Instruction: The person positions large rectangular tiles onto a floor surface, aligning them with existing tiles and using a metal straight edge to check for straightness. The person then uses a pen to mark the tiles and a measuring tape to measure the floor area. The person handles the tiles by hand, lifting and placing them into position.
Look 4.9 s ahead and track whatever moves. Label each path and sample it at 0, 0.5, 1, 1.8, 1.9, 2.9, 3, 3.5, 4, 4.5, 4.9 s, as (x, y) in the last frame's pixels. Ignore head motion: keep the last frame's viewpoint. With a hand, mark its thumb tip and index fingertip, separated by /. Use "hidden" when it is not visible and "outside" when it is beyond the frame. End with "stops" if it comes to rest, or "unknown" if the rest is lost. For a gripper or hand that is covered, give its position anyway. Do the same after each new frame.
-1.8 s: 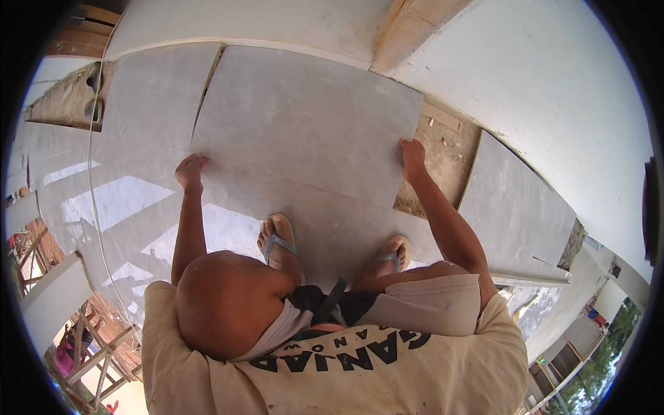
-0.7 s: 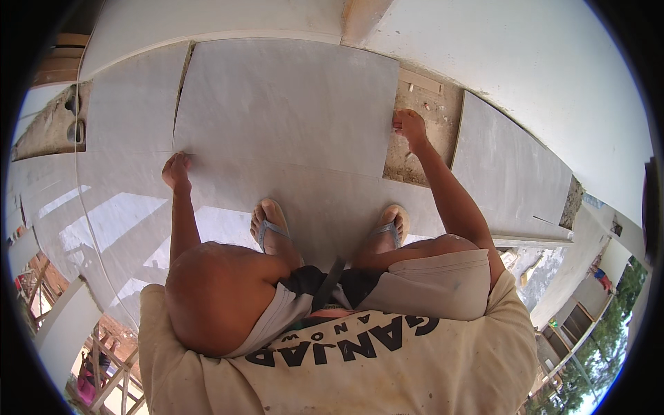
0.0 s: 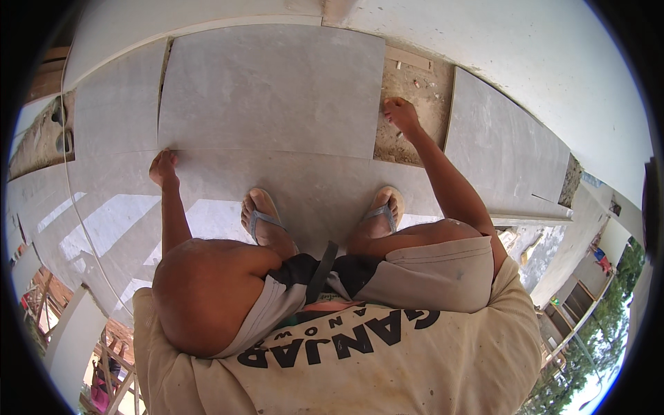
large gray rectangular tile: (270, 90) (271, 89) (271, 86) (265, 90) (267, 88) (228, 96) stops
left hand: (167, 150)/(166, 150) (166, 151)/(167, 151) (167, 151)/(168, 152) (167, 153)/(169, 152) (167, 151)/(169, 151) outside outside (161, 413)/(168, 402) (77, 360)/(88, 363) unknown
right hand: (386, 101)/(385, 107) (385, 105)/(385, 108) (388, 104)/(386, 107) (390, 105)/(388, 106) (392, 104)/(390, 106) (618, 193)/(605, 196) unknown

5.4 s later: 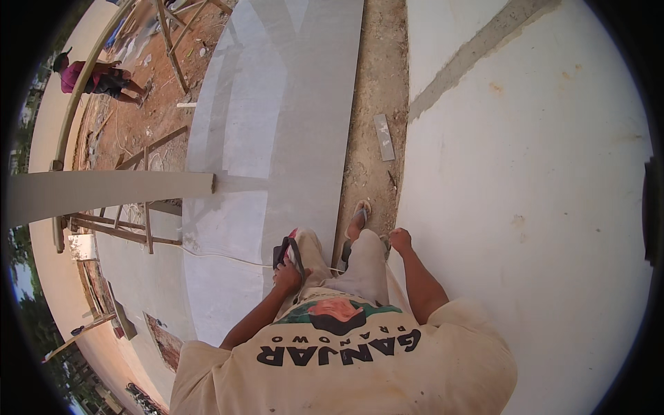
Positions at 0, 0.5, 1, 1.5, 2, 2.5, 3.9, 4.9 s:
black marker pen: (386, 239) (399, 179) (396, 181) (375, 231) (337, 324) (274, 386) outside (328, 390)
left hand: (308, 272)/(286, 261) (317, 285)/(286, 274) unknown
right hand: (390, 236)/(391, 236) (399, 189)/(401, 189) (397, 184)/(400, 183) (386, 222)/(390, 222) (341, 328)/(339, 326) (271, 384)/(271, 383) outside (331, 389)/(331, 388)

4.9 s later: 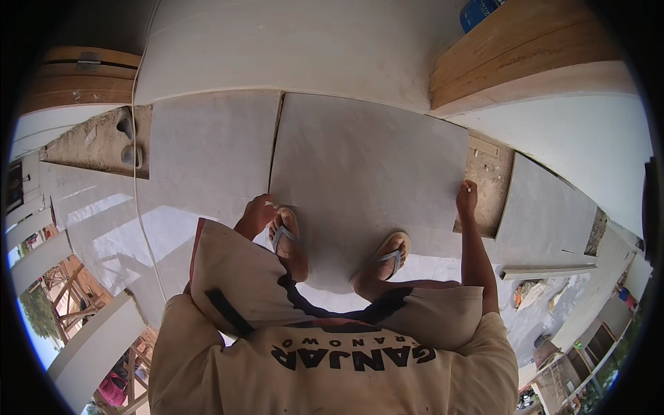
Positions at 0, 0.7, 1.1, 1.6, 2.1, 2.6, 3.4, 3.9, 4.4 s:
black marker pen: (469, 189) (461, 172) (464, 174) (468, 176) (463, 177) (461, 177) (460, 178) (472, 171) (442, 125)
right hand: (464, 179)/(466, 178) (457, 166)/(454, 176) (459, 167)/(457, 174) (464, 169)/(458, 177) (459, 168)/(454, 174) (459, 169)/(455, 177) (458, 170)/(455, 177) (469, 159)/(470, 155) (429, 120)/(429, 118)

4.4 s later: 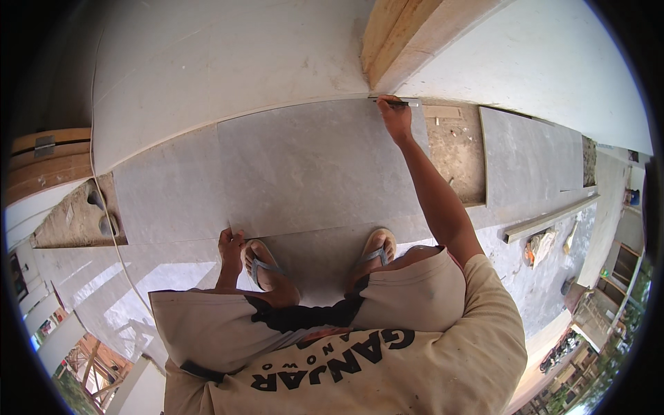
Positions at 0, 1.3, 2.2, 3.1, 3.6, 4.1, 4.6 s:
black marker pen: (395, 102) (387, 103) (387, 103) (385, 104) (384, 107) (395, 110) (446, 129)
right hand: (380, 101)/(380, 99) (376, 104)/(378, 100) (375, 104)/(378, 101) (374, 104)/(377, 101) (373, 106)/(376, 102) (384, 109)/(386, 105) (439, 135)/(447, 139)

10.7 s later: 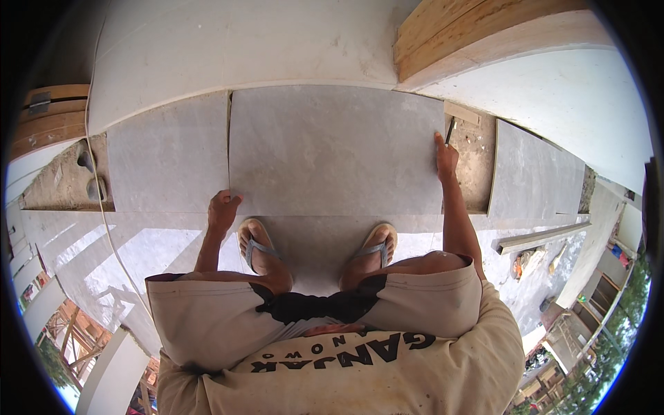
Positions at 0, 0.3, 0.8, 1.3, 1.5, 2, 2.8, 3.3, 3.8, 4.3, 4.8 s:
large gray rectangular tile: (335, 149) (337, 149) (337, 149) (339, 149) (339, 149) (339, 151) (375, 162) stops
left hand: (239, 197)/(233, 198) (242, 198)/(234, 203) (246, 198)/(235, 201) (243, 200)/(235, 196) (241, 199)/(233, 195) (233, 205)/(233, 203) (149, 210)/(152, 207) (106, 379)/(109, 355) (169, 395)/(159, 359) (415, 411)/(415, 399) (495, 402)/(492, 396)
right hand: (437, 135)/(437, 145) (438, 134)/(438, 145) (437, 134)/(438, 144) (439, 134)/(440, 144) (439, 135)/(440, 145) (438, 135)/(439, 144) (464, 184)/(470, 190) (493, 396)/(479, 404) outside outside outside

